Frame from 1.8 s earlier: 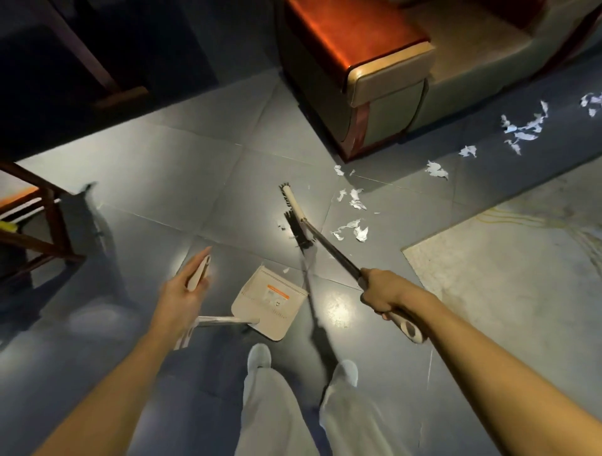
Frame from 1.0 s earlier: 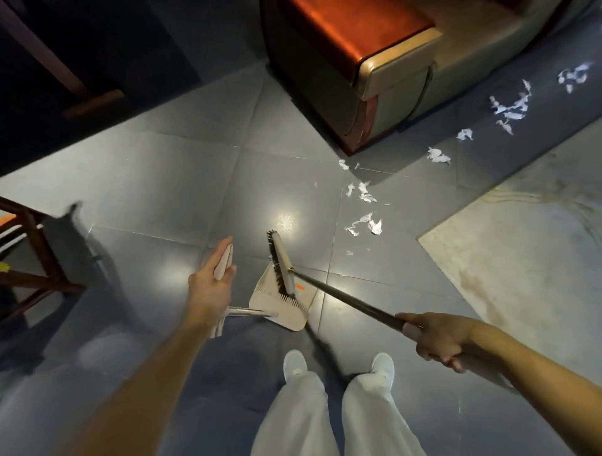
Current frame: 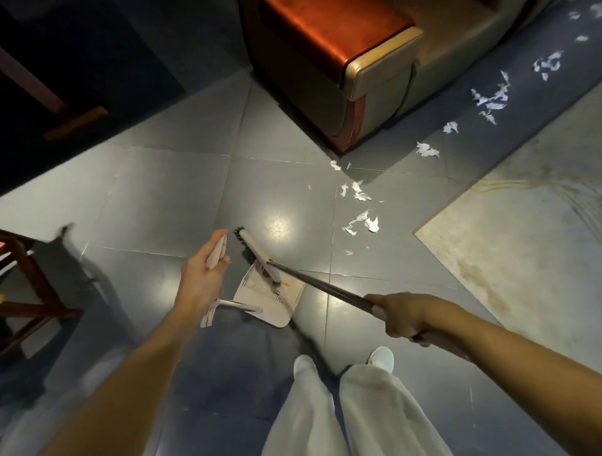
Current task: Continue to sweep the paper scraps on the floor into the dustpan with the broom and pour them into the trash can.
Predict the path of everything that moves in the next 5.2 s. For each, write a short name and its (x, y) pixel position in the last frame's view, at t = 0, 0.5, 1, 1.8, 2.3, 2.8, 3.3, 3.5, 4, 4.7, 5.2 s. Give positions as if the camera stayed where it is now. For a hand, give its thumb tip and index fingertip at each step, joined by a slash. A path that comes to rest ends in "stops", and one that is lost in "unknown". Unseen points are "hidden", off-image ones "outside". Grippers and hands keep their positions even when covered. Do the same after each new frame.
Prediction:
long-handled broom: (327, 288) (432, 217) (419, 239) (405, 142) (366, 133) (353, 97) (345, 119) (354, 118) (427, 120) (521, 71) (507, 56)
beige long-handled dustpan: (266, 296) (355, 233) (384, 202) (343, 115) (324, 103) (301, 84) (300, 81) (305, 81) (378, 83) (469, 58) (479, 33)
white paper scraps: (360, 208) (360, 208) (360, 208) (360, 208) (333, 106) (305, 80) (306, 76) (312, 76) (384, 80) (475, 55) (483, 30)
left hand: (221, 255)/(227, 230) (330, 190)/(338, 174) (356, 158)/(367, 138) (336, 82)/(345, 68) (324, 68)/(332, 58) (289, 58)/(298, 43) (293, 50)/(301, 38) (303, 51)/(311, 37) (377, 47)/(386, 37) (451, 25)/(454, 20) (478, 7)/outside
right hand: (388, 320)/(365, 296) (481, 269)/(455, 239) (487, 289)/(449, 257) (411, 176)/(410, 170) (396, 163)/(388, 152) (370, 118)/(371, 107) (373, 139)/(363, 136) (389, 142)/(380, 137) (456, 148)/(447, 142) (553, 95)/(533, 94) (522, 74)/(517, 82)

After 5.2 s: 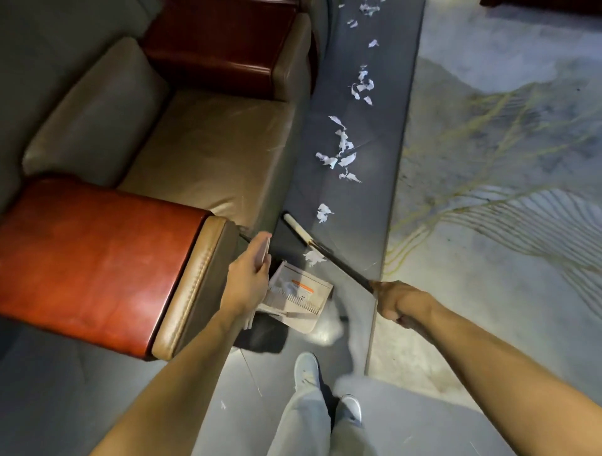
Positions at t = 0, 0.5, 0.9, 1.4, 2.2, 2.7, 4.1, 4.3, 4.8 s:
long-handled broom: (346, 269) (371, 250) (385, 163) (394, 173) (394, 56) (387, 77) (400, 20) (394, 17) outside
beige long-handled dustpan: (293, 299) (296, 254) (322, 202) (345, 170) (350, 83) (350, 61) (360, 31) (367, 16) outside
white paper scraps: (295, 290) (299, 250) (318, 206) (337, 179) (342, 95) (346, 74) (350, 48) (356, 35) (371, 3)
left hand: (268, 254)/(273, 231) (264, 218)/(269, 195) (292, 171)/(294, 153) (303, 136)/(313, 112) (322, 56)/(320, 47) (333, 34)/(339, 14) (337, 3)/outside outside outside
right hand: (383, 312)/(380, 302) (436, 294)/(421, 281) (429, 187)/(411, 174) (456, 181)/(419, 182) (424, 69)/(416, 66) (431, 77)/(409, 82) (433, 25)/(417, 31) (419, 23)/(409, 30) outside

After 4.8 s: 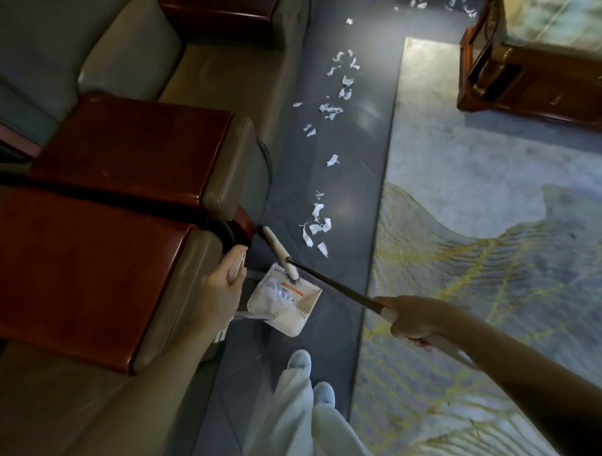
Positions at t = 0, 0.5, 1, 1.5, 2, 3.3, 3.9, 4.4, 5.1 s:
long-handled broom: (339, 287) (379, 184) (381, 172) (410, 138) (374, 120) (399, 33) outside outside (356, 7)
beige long-handled dustpan: (282, 302) (321, 231) (352, 180) (358, 145) (346, 117) (360, 54) (330, 24) (319, 13) (320, 23)
white paper scraps: (280, 292) (315, 224) (350, 170) (358, 139) (346, 112) (358, 50) (328, 21) (315, 12) (317, 20)
left hand: (242, 268)/(244, 247) (301, 197)/(301, 179) (316, 159)/(316, 144) (326, 119)/(324, 108) (313, 88)/(312, 77) (325, 33)/(323, 25) (308, 11)/(307, 2) (300, 5)/outside (305, 6)/outside
right hand: (400, 324)/(370, 296) (421, 205)/(405, 198) (425, 181)/(399, 179) (458, 147)/(428, 141) (407, 128)/(389, 131) (439, 33)/(414, 37) outside/(376, 2) (351, 2)/(352, 0) (390, 1)/(378, 9)

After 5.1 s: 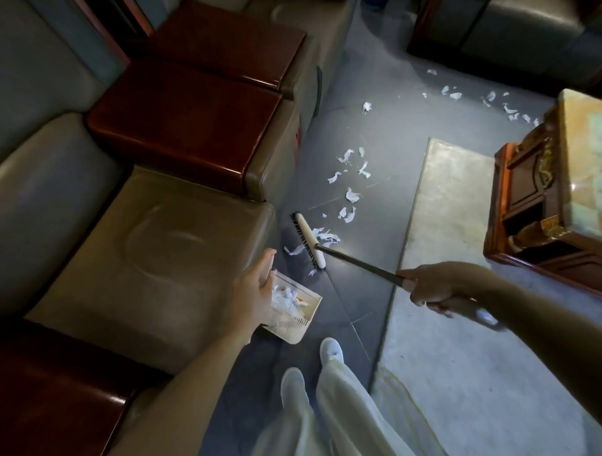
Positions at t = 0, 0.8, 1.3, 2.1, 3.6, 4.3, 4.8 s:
long-handled broom: (362, 265) (349, 286) (391, 269) (398, 229) (431, 132) (432, 89) (436, 113)
beige long-handled dustpan: (291, 309) (296, 294) (315, 286) (359, 219) (386, 133) (405, 99) (403, 105)
white paper scraps: (287, 300) (294, 286) (312, 278) (361, 212) (387, 124) (403, 91) (402, 101)
left hand: (271, 270)/(274, 249) (274, 254)/(277, 234) (297, 244)/(300, 226) (333, 175)/(334, 160) (368, 92)/(366, 81) (375, 72)/(369, 64) (376, 75)/(373, 66)
right hand: (420, 299)/(398, 277) (388, 319)/(373, 306) (451, 315)/(426, 281) (445, 257)/(421, 239) (472, 152)/(453, 142) (457, 100)/(445, 101) (484, 124)/(458, 120)

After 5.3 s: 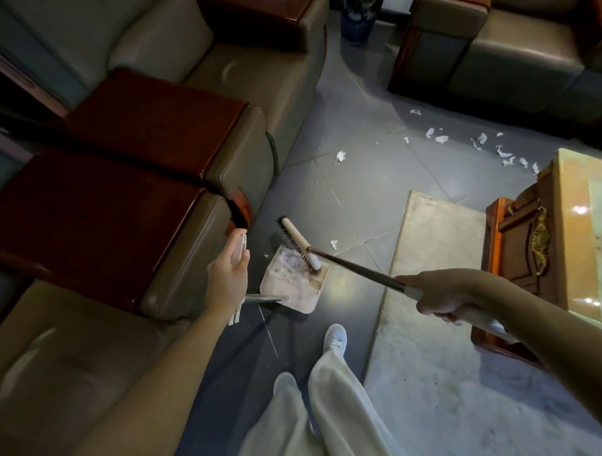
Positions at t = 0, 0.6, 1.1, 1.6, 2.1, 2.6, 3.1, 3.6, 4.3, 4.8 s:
long-handled broom: (362, 271) (303, 260) (308, 288) (368, 246) (391, 215) (396, 199) (404, 115) (402, 70) (382, 92) (382, 84)
beige long-handled dustpan: (291, 281) (242, 309) (240, 294) (285, 255) (332, 224) (356, 193) (351, 125) (350, 95) (340, 77) (331, 77)
white paper scraps: (293, 267) (241, 295) (235, 280) (286, 245) (332, 215) (355, 182) (352, 118) (350, 89) (339, 72) (331, 71)
left hand: (245, 247)/(244, 231) (197, 268)/(200, 251) (200, 249)/(204, 233) (258, 219)/(261, 201) (309, 180)/(314, 167) (329, 152)/(329, 141) (328, 93)/(328, 83) (319, 68)/(321, 59) (323, 54)/(323, 48) (309, 61)/(313, 54)
right hand: (424, 306)/(396, 284) (334, 287)/(323, 278) (360, 310)/(336, 288) (417, 284)/(397, 259) (422, 242)/(408, 235) (438, 225)/(415, 217) (433, 130)/(421, 132) (423, 84)/(420, 91) (435, 92)/(419, 103) (421, 91)/(412, 97)

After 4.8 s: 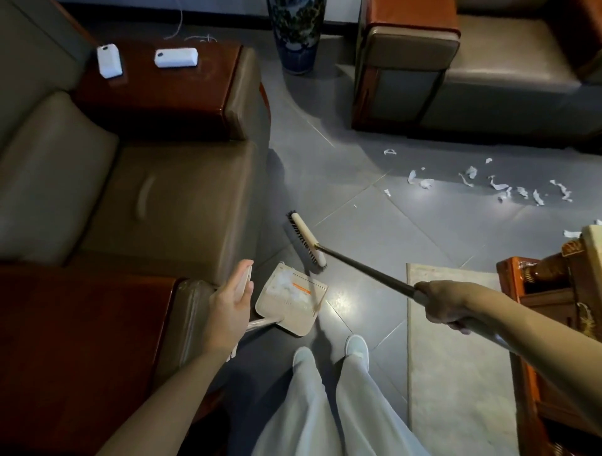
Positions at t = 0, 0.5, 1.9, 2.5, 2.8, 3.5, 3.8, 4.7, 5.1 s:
long-handled broom: (369, 272) (327, 321) (420, 144) (461, 93) (479, 82) (427, 89) (407, 77) (389, 67) (419, 58)
beige long-handled dustpan: (289, 300) (271, 321) (381, 119) (394, 74) (401, 56) (399, 26) (396, 25) (384, 18) (399, 15)
white paper scraps: (288, 287) hidden (384, 114) (397, 69) (404, 51) (405, 23) (403, 22) (390, 17) (406, 13)
left hand: (248, 283)/(252, 263) (233, 288)/(238, 267) (364, 90)/(370, 82) (383, 38)/(387, 33) (393, 23)/(401, 17) (411, 15)/(427, 3) (412, 14)/(427, 4) (396, 4)/outside outside
right hand: (439, 305)/(421, 297) (396, 354)/(373, 343) (451, 168)/(438, 164) (491, 116)/(474, 118) (506, 103)/(497, 104) (414, 99)/(420, 109) (398, 85)/(407, 96) (379, 74)/(384, 86) (408, 68)/(420, 77)

